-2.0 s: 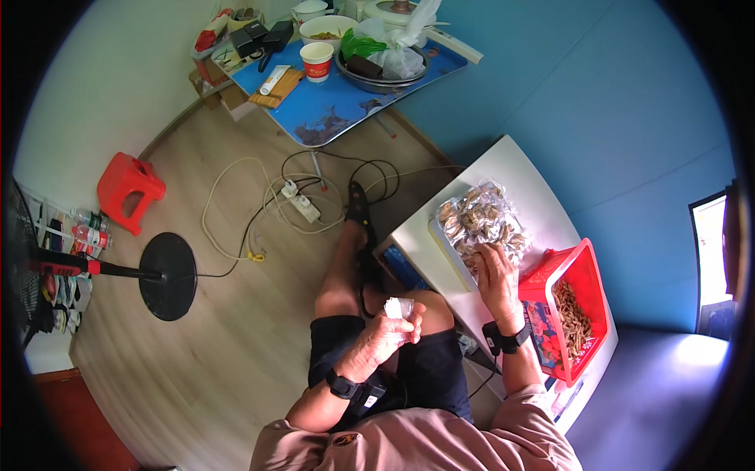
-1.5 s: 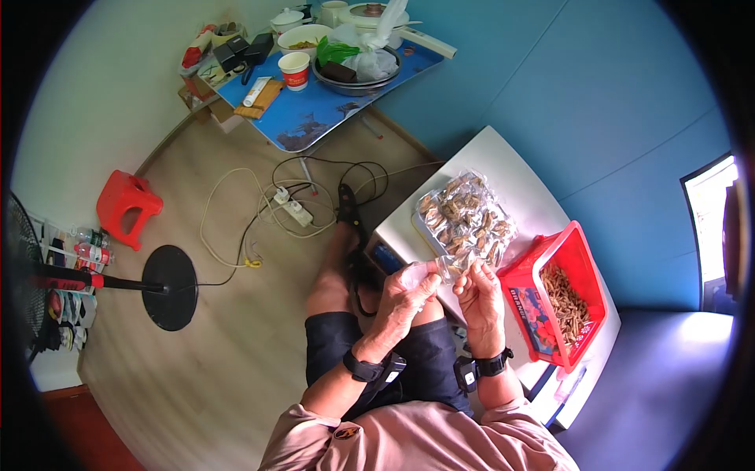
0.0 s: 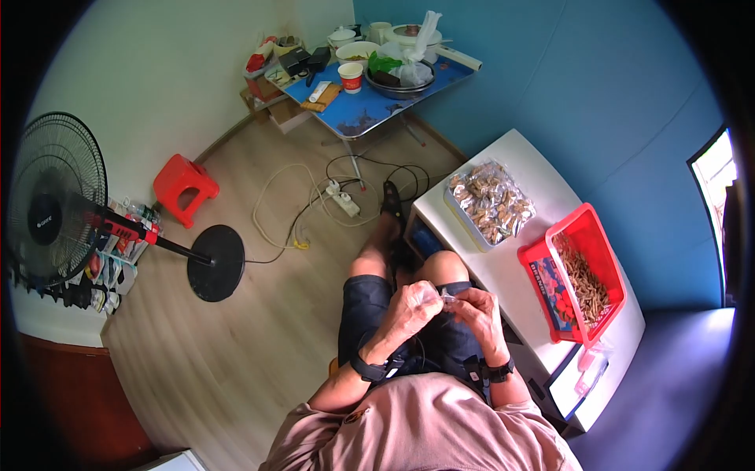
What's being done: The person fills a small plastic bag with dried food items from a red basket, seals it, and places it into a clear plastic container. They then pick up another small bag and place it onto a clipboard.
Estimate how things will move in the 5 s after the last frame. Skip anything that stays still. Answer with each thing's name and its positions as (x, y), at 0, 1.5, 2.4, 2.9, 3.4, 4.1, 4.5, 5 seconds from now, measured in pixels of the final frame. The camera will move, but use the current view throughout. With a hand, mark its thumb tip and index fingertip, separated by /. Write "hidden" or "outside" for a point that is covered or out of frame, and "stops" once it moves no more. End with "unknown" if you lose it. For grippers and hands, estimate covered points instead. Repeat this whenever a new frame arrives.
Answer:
bunch of empty small plastic bags: (425, 297) (564, 224) (473, 225) (423, 312) (400, 327) (396, 270) (403, 253) (404, 241)
small clear bag of dried food: (447, 299) (587, 237) (512, 269) (436, 294) (406, 309) hidden hidden hidden
left hand: (441, 300)/(434, 305) (573, 232)/(575, 230) (490, 236)/(498, 225) (408, 269)/(452, 288) (413, 324)/(426, 324) (402, 286)/(420, 266) (408, 269)/(425, 252) (420, 250)/(428, 238)
right hand: (451, 303)/(446, 305) (599, 232)/(600, 238) (598, 232)/(597, 234) (451, 297)/(447, 292) (412, 306)/(410, 298) (450, 198)/(455, 171) (450, 191)/(454, 175) (488, 190)/(478, 187)

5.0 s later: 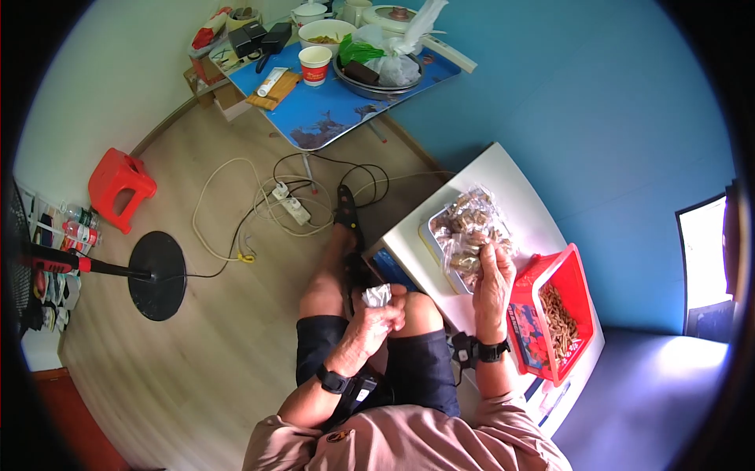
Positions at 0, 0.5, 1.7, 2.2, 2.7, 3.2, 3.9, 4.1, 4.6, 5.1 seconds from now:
bunch of empty small plastic bags: (376, 297) (385, 349) (407, 348) (396, 378) (407, 361) (431, 373) (562, 299) (557, 289) (507, 283) (438, 345)
small clear bag of dried food: (481, 244) (420, 350) (427, 357) (418, 377) (422, 367) (446, 368) (582, 312) (584, 291) (559, 318) (519, 352)
small clear bag of dried food: (472, 252) (426, 352) (472, 307) stops
left hand: (397, 311)/(404, 293) (410, 348)/(408, 347) (434, 352)/(424, 352) (423, 384)/(419, 381) (411, 367)/(408, 360) (446, 378)/(440, 376) (570, 305)/(566, 306) (560, 298)/(556, 299) (519, 294)/(525, 294) (450, 326)/(467, 337)
right hand: (485, 247)/(472, 239) (445, 334)/(427, 329) (432, 370)/(434, 355) (423, 379)/(419, 375) (424, 370)/(422, 369) (452, 356)/(437, 356) (596, 306)/(592, 311) (597, 285)/(594, 291) (570, 273)/(571, 275) (544, 331)/(543, 334)

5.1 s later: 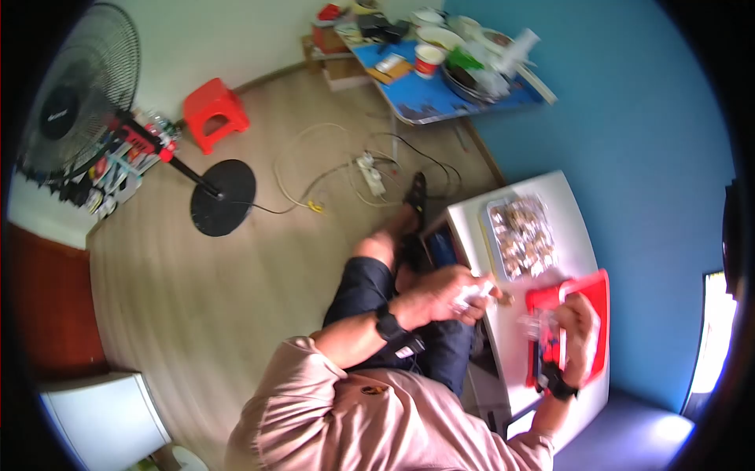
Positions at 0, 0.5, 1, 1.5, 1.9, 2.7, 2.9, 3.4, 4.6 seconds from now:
bunch of empty small plastic bags: (472, 293) (417, 340) (425, 311) (439, 298) (451, 296) (432, 315) (437, 320) (431, 314) (585, 294)
small clear bag of dried food: (539, 324) (430, 319) hidden hidden hidden hidden hidden hidden hidden
small clear bag of dried food: (505, 298) (505, 298) (504, 299) (503, 299) (481, 310) (450, 320) (450, 323) (451, 326) (600, 310)
left hand: (487, 275)/(498, 296) (434, 326)/(440, 336) (430, 331)/(452, 316) (450, 313)/(460, 306) (467, 304)/(466, 304) (451, 327)/(446, 328) (454, 333)/(447, 333) (448, 327)/(443, 328) (591, 300)/(590, 304)
right hand: (565, 309)/(563, 311) (436, 322)/(438, 315) (499, 310)/(510, 293) (502, 307)/(511, 293) (484, 312)/(487, 303) (462, 328)/(465, 318) (453, 331)/(448, 332) (457, 332)/(455, 336) (612, 316)/(609, 322)

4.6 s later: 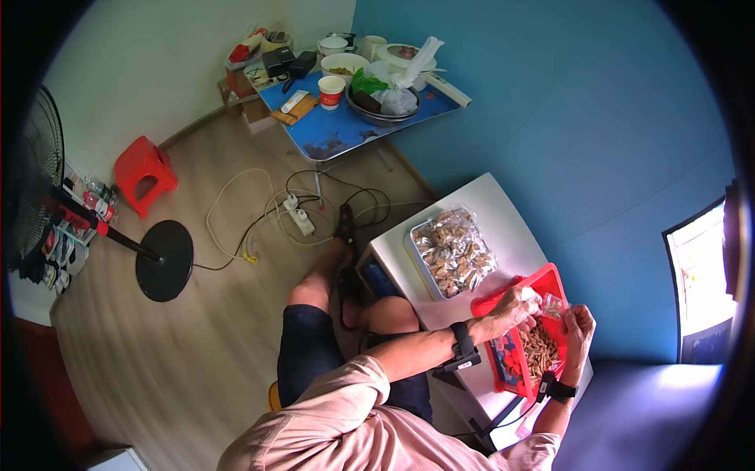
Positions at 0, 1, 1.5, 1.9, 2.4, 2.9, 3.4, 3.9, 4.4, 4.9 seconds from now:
bunch of empty small plastic bags: (530, 297) (409, 344) (362, 393) (352, 420) (357, 419) (363, 378) (342, 315) (348, 294) (351, 290) (370, 279)
small clear bag of dried food: (552, 306) (458, 362) (363, 371) (360, 400) hidden hidden hidden hidden hidden hidden
small clear bag of dried food: hidden hidden hidden hidden hidden hidden hidden hidden (470, 234) (488, 241)
left hand: (537, 302)/(538, 305) (410, 317)/(440, 337) (374, 392)/(378, 389) (358, 422)/(379, 416) (360, 429)/(375, 425) (358, 397)/(357, 386) (349, 336)/(345, 327) (353, 312)/(347, 306) (360, 308)/(351, 302) (383, 294)/(378, 289)
right hand: (566, 310)/(564, 316) (468, 363)/(469, 358) (375, 377)/(374, 369) (365, 405)/(361, 391) (366, 410)/(363, 406) (375, 369)/(371, 362) (458, 251)/(476, 227) (453, 242)/(466, 228) (467, 241)/(470, 234) (495, 247)/(491, 243)

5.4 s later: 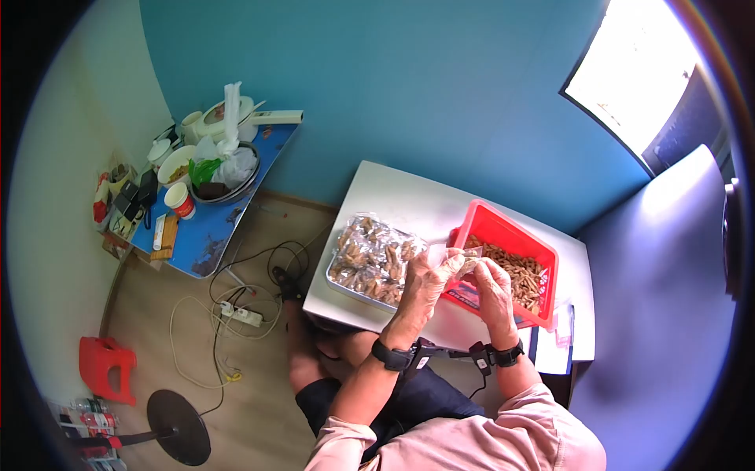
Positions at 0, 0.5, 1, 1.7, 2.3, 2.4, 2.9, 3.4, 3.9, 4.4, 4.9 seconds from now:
bunch of empty small plastic bags: (435, 256) (478, 247) (376, 297) (341, 352) (338, 377) (339, 389) (338, 433) (364, 432) (356, 409) (331, 380) (332, 375)
small clear bag of dried food: (468, 258) (501, 253) (483, 253) (477, 257) (423, 315) (381, 377) (321, 419) hidden hidden hidden hidden
left hand: (461, 254)/(465, 254) (491, 249)/(493, 245) (399, 295)/(402, 292) (358, 349)/(359, 347) (338, 368)/(357, 369) (330, 372)/(358, 376) (336, 421)/(354, 419) (373, 433)/(387, 421) (369, 409)/(380, 400) (343, 377)/(353, 374) (345, 372)/(353, 370)
right hand: (480, 263)/(466, 262) (513, 247)/(508, 251) (494, 252)/(494, 256) (485, 254)/(486, 255) (433, 300)/(433, 306) (387, 353)/(388, 352) (328, 420)/(320, 413) (361, 417)/(359, 412) (366, 294)/(360, 276) (353, 268)/(355, 238) (363, 256)/(363, 242)

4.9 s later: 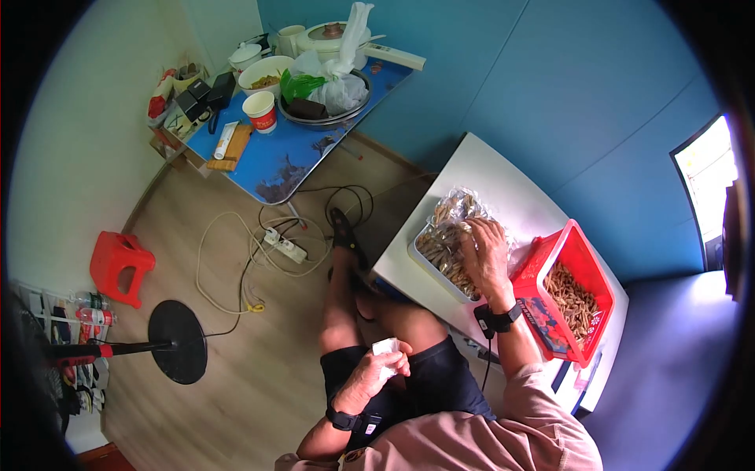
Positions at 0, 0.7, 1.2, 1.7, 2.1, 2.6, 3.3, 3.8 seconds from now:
bunch of empty small plastic bags: (385, 351) (380, 397) (380, 420) (402, 410) (405, 416) (425, 401) (515, 347) (575, 294)
small clear bag of dried food: (467, 228) (420, 371) (407, 404) (419, 408) (426, 415) (446, 399) (530, 353) (588, 305)
left hand: (401, 352)/(408, 351) (402, 391)/(406, 386) (400, 418)/(402, 415) (418, 411)/(415, 409) (428, 417)/(425, 414) (437, 400)/(428, 400) (531, 355)/(528, 350) (587, 298)/(585, 303)
right hand: (465, 238)/(469, 222) (442, 360)/(425, 369) (424, 395)/(405, 400) (420, 418)/(415, 405) (429, 419)/(426, 413) (457, 400)/(457, 400) (543, 345)/(537, 343) (601, 298)/(591, 298)

